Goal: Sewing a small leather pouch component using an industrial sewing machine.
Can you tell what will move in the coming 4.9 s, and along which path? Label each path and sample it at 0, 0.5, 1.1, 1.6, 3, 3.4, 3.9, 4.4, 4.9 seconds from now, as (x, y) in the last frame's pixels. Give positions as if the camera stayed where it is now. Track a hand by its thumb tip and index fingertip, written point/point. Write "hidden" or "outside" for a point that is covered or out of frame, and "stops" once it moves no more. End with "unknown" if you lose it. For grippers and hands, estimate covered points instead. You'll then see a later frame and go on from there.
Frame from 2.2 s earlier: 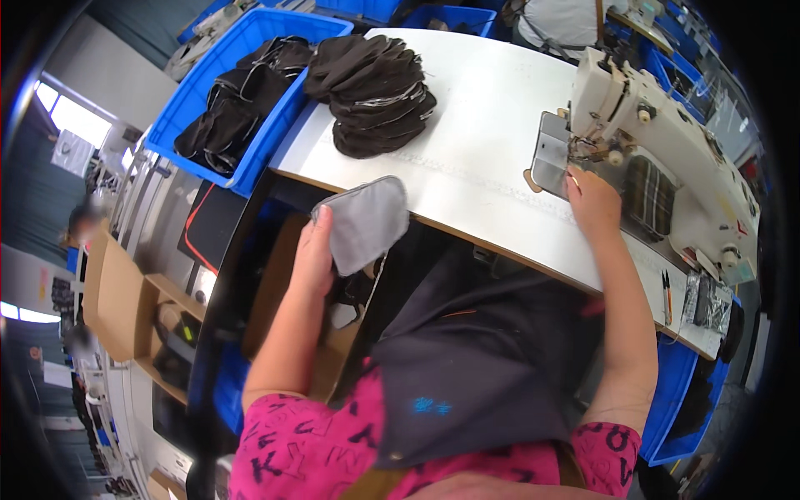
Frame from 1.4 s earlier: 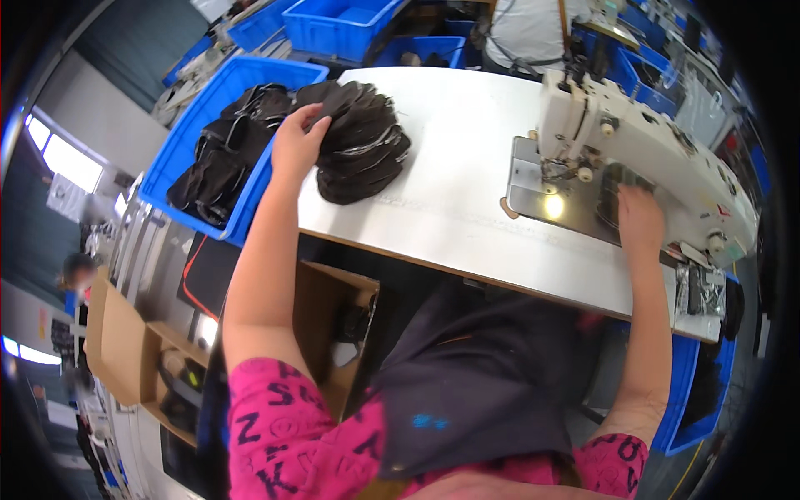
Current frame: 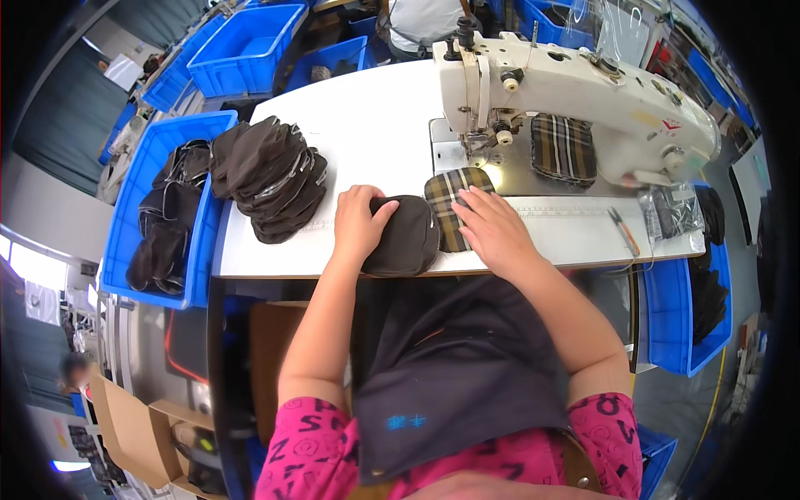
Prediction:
dark zippered pouch piece: (400, 235) (415, 272) (447, 306) (456, 312) (455, 285) (430, 266) (419, 215) (423, 218) (426, 218)
plaid fabric panel: (458, 206) (453, 206) (453, 206) (453, 206) (453, 206) (456, 208) (449, 247) (445, 250) hidden
left hand: (393, 203)/(379, 196) (391, 253)/(375, 241) (443, 263)/(442, 274) (450, 286)/(454, 287) (460, 291)/(443, 243) (431, 242)/(430, 241) (440, 177)/(441, 177) (444, 187)/(444, 178) (445, 188)/(440, 179)
right hand: (465, 228)/(459, 205) (438, 238)/(438, 251) (452, 258)/(455, 260) (463, 269)/(470, 272) (463, 231)/(456, 237) (479, 219)/(484, 208) (461, 225)/(455, 204) (467, 232)/(458, 218) (470, 236)/(461, 220)

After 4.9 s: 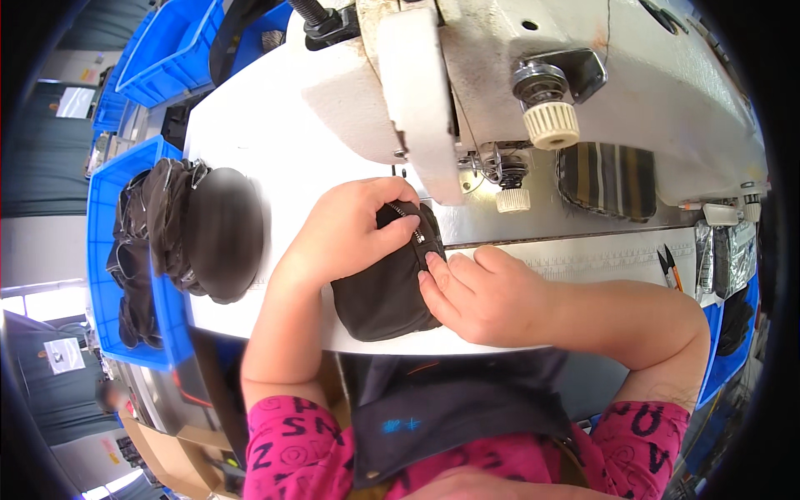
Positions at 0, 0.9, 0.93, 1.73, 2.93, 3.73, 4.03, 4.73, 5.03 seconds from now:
dark zippered pouch piece: (389, 278) (392, 277) (393, 277) (392, 278) (393, 279) (393, 275) (391, 227) (404, 208) (404, 182)
left hand: (415, 224)/(407, 208) (413, 205)/(405, 193) (412, 205)/(405, 193) (416, 208)/(406, 193) (416, 213)/(409, 200) (423, 205)/(414, 190) (422, 153)/(426, 134) (416, 144)/(415, 123) (430, 242)/(442, 198)
right hand: (454, 295)/(440, 276) (462, 294)/(452, 278) (462, 294)/(452, 278) (458, 300)/(451, 278) (459, 297)/(452, 282) (460, 294)/(452, 278) (474, 252)/(456, 226) (484, 229)/(457, 197) (492, 212)/(502, 213)

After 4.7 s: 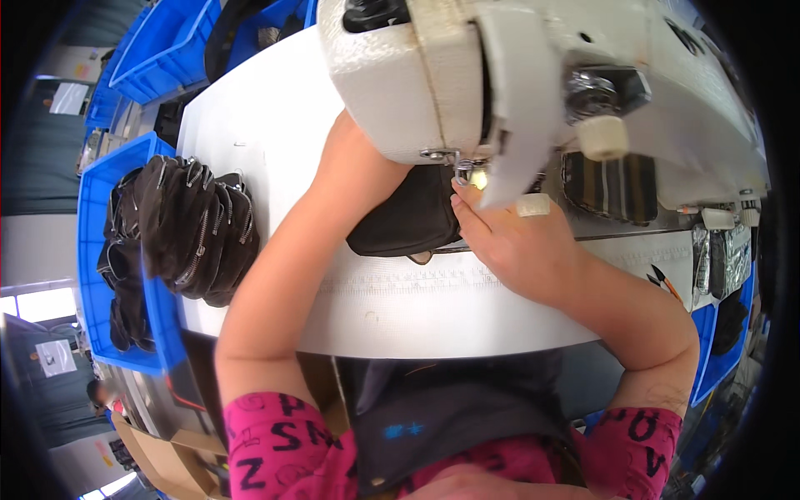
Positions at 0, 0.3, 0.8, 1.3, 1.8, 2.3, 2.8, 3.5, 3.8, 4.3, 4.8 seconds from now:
dark zippered pouch piece: (408, 210) (407, 184) (396, 174) (387, 170) (380, 162) (378, 157) (388, 142) stops
left hand: (420, 145)/(420, 124) (433, 245)/(447, 200) (426, 228)/(453, 190) (432, 226)/(454, 186) (435, 219)/(449, 186) (437, 211)/(438, 182) (441, 183)/(430, 169) (445, 183)/(439, 171) (441, 182)/(437, 167) (424, 183)/(440, 160) (433, 181)/(434, 168)
right hand: (487, 232)/(461, 199) (495, 215)/(505, 216) (494, 239)/(478, 222) (494, 243)/(475, 216) (493, 241)/(464, 209) (491, 233)/(467, 202) (471, 187)/(476, 186) (464, 183)/(468, 183) (466, 183)/(471, 183) (470, 180)/(467, 176) (470, 178)/(470, 173)

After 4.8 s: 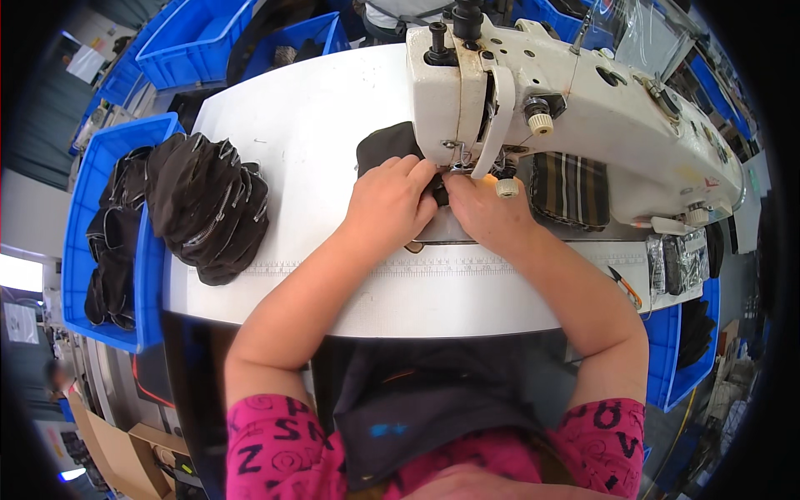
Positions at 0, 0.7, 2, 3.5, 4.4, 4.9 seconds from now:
dark zippered pouch piece: (394, 150) (394, 150) (398, 168) (385, 165) (392, 173) (380, 163)
right hand: (455, 192)/(456, 187) (448, 198)/(452, 187) (463, 239)/(452, 214) (462, 238)/(436, 205) (458, 233)/(433, 202) (464, 235)/(439, 203)

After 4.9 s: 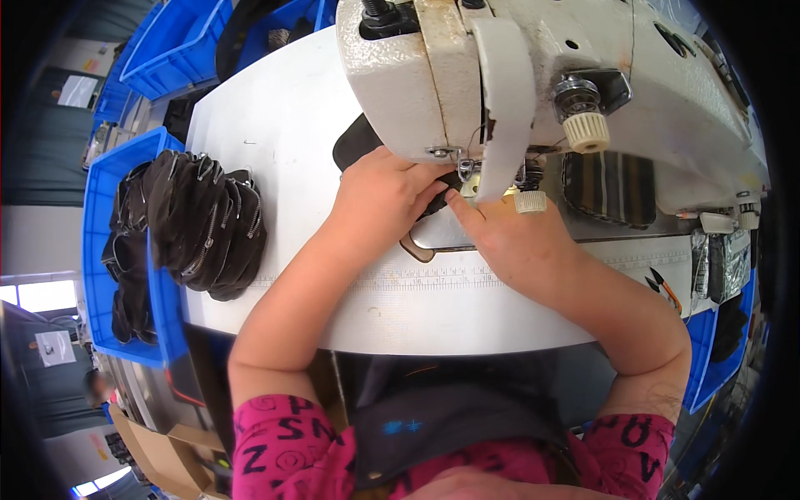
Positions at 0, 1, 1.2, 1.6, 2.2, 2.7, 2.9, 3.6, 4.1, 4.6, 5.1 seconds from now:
dark zippered pouch piece: (381, 152) (377, 166) (370, 167) (396, 199) (392, 188) (387, 196) (385, 196) (380, 183) (381, 187) stops
left hand: (429, 190)/(440, 171) (448, 186)/(441, 180) (444, 182)/(441, 177) (414, 248)/(437, 185) (415, 251)/(442, 206) (435, 236)/(457, 179) (438, 239)/(453, 181) (441, 231)/(454, 180) (437, 234)/(457, 202) (441, 223)/(457, 195) (448, 217)/(459, 190)
right hand: (487, 229)/(456, 194) (493, 232)/(461, 198) (493, 227)/(464, 193) (490, 234)/(460, 199) (484, 247)/(474, 227) (483, 257)/(478, 244) (483, 257)/(476, 241) (490, 237)/(477, 214) (484, 257)/(476, 238) (485, 257)/(477, 241) (489, 254)/(472, 231)

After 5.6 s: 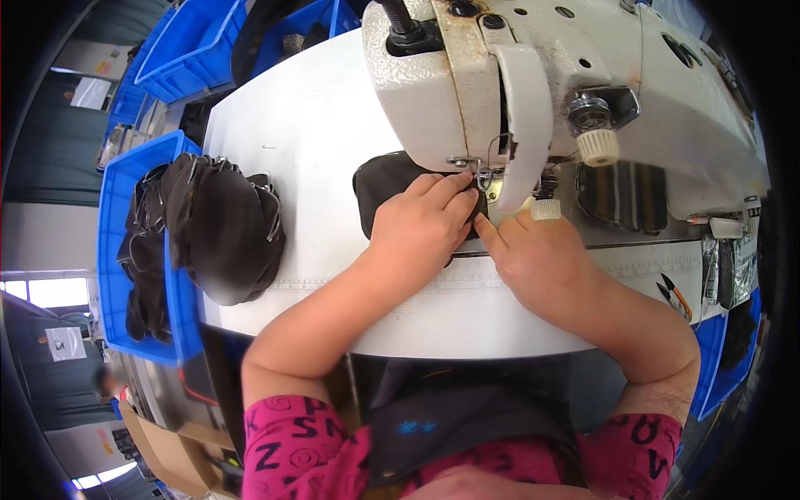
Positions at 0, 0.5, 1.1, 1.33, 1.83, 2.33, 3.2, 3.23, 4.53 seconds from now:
dark zippered pouch piece: (398, 187) (396, 180) (412, 167) (409, 171) (405, 165) (404, 168) (402, 173) stops
left hand: (460, 220)/(469, 195) (462, 208)/(469, 182) (465, 195)/(445, 186) (460, 197)/(455, 181) (460, 198)/(470, 171) (462, 199)/(468, 174) (460, 211)/(462, 200) (460, 211)/(462, 201) (461, 193)/(463, 182)
right hand: (506, 250)/(484, 217) (506, 244)/(483, 210) (496, 199)/(493, 192) (494, 194)/(489, 180) (494, 193)/(493, 187) (489, 195)/(484, 186) (507, 241)/(496, 226) (507, 242)/(496, 228) (507, 239)/(476, 208)

